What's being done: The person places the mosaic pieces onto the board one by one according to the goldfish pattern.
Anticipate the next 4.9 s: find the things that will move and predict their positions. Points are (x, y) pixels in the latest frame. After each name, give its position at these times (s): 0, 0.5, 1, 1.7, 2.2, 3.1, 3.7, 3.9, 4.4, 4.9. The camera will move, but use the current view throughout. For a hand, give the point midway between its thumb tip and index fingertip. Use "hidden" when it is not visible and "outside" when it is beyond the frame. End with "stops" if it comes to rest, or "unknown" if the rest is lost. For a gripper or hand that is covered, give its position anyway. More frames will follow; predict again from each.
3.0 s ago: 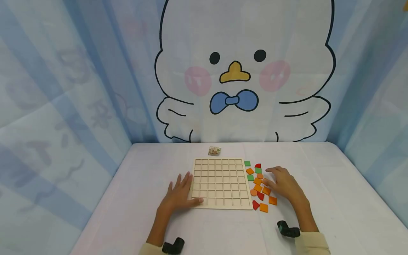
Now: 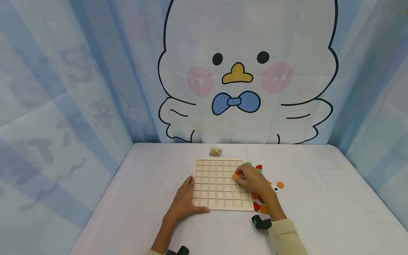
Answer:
orange round mosaic piece: (236, 176) (219, 178) (207, 176) (200, 173) stops
right hand: (236, 175) (219, 177) (208, 175) (201, 172) (200, 171) (200, 172) (204, 169) (209, 168) (231, 166) (255, 172)

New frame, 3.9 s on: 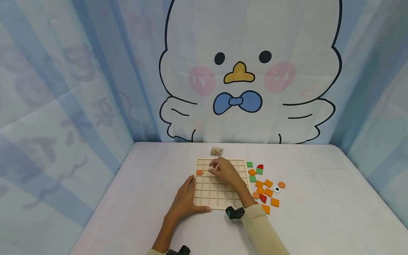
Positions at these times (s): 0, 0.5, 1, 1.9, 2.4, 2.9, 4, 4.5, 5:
orange round mosaic piece: (256, 195) (256, 195) (256, 195) (256, 195) (256, 192) (254, 190) (227, 188) (209, 188) (199, 185)
right hand: (211, 168) (232, 166) (256, 172) (255, 195) (256, 191) (254, 190) (228, 187) (211, 187) (201, 185)

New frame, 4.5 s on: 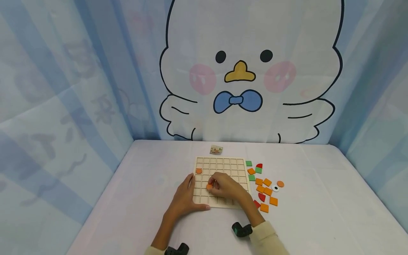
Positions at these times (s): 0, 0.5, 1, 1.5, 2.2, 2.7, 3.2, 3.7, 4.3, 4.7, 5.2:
orange round mosaic piece: (209, 187) (199, 184) stops
right hand: (210, 186) (201, 183) (199, 182) (199, 182) (201, 182) (214, 179) (237, 175) (262, 180) (277, 182) (282, 184) (283, 185)

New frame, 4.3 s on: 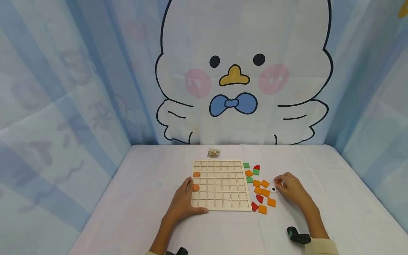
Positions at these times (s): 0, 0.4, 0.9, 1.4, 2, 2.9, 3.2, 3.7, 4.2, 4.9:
orange round mosaic piece: (279, 183) (279, 184) (280, 184) (275, 182) (250, 184) (215, 188) (206, 191) (203, 193) stops
right hand: (275, 183) (279, 184) (281, 185) (275, 183) (251, 183) (215, 188) (207, 191) (204, 193) stops

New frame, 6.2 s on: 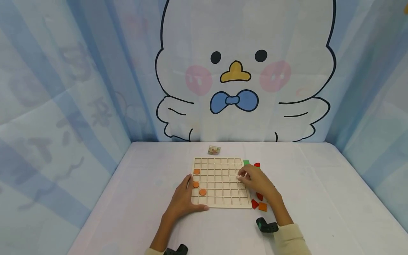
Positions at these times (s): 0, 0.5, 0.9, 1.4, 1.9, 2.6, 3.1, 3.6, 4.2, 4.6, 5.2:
red quarter-circle mosaic piece: (258, 165) (258, 165) (258, 165) (257, 164) (258, 164) (257, 162) (243, 164) (225, 167) (213, 171) stops
right hand: (239, 176) (257, 168) (260, 165) (257, 164) (258, 165) (257, 163) (243, 164) (226, 166) (214, 170) stops

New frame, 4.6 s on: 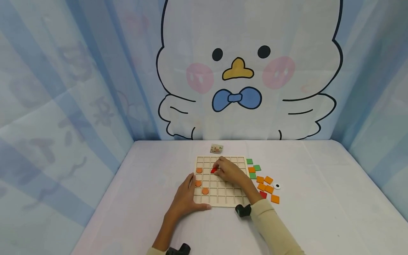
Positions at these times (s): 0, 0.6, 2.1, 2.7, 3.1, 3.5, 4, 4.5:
right hand: (215, 170) (215, 170) (230, 164) (251, 166) (254, 169) stops

